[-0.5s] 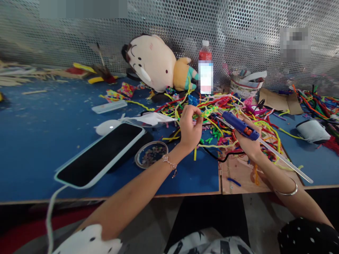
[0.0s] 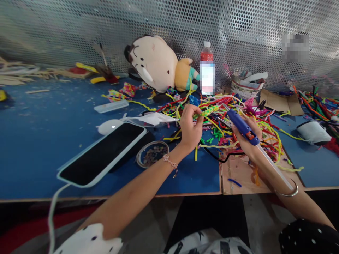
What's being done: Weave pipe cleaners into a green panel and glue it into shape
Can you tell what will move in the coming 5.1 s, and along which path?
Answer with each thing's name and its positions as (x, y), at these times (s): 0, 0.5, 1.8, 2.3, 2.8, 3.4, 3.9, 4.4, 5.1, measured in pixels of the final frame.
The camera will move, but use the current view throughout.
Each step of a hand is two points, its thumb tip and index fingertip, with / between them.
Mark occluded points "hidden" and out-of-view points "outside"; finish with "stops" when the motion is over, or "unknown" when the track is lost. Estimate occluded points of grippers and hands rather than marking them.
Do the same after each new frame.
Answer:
blue hot glue gun: (242, 127) (236, 133) (236, 131) (238, 131) stops
right hand: (232, 127)/(235, 128) (227, 135)/(230, 133) (230, 132)/(234, 135) (232, 131)/(238, 138) (235, 131)/(240, 138) (233, 132)/(237, 136) (234, 129)/(244, 138) (235, 130)/(241, 136) (236, 129)/(246, 137)

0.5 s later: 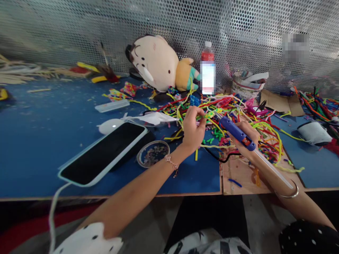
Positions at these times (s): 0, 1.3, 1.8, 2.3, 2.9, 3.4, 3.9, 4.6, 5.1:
blue hot glue gun: (237, 133) (236, 131) (239, 131) (239, 131) (239, 131) (241, 130) (241, 130) (241, 130) (240, 126)
right hand: (228, 135)/(231, 133) (230, 132)/(235, 135) (233, 131)/(238, 138) (235, 132)/(241, 138) (233, 132)/(238, 136) (235, 130)/(245, 139) (235, 130)/(242, 136) (237, 129)/(247, 137) (237, 127)/(242, 132)

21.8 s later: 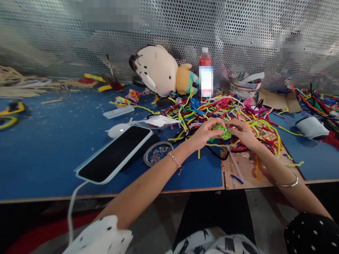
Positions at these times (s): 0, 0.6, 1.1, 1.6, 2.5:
left hand: (226, 133)/(223, 129) (221, 124)/(218, 122) (223, 126)/(219, 124) (224, 126)/(220, 124) (222, 128)/(221, 126)

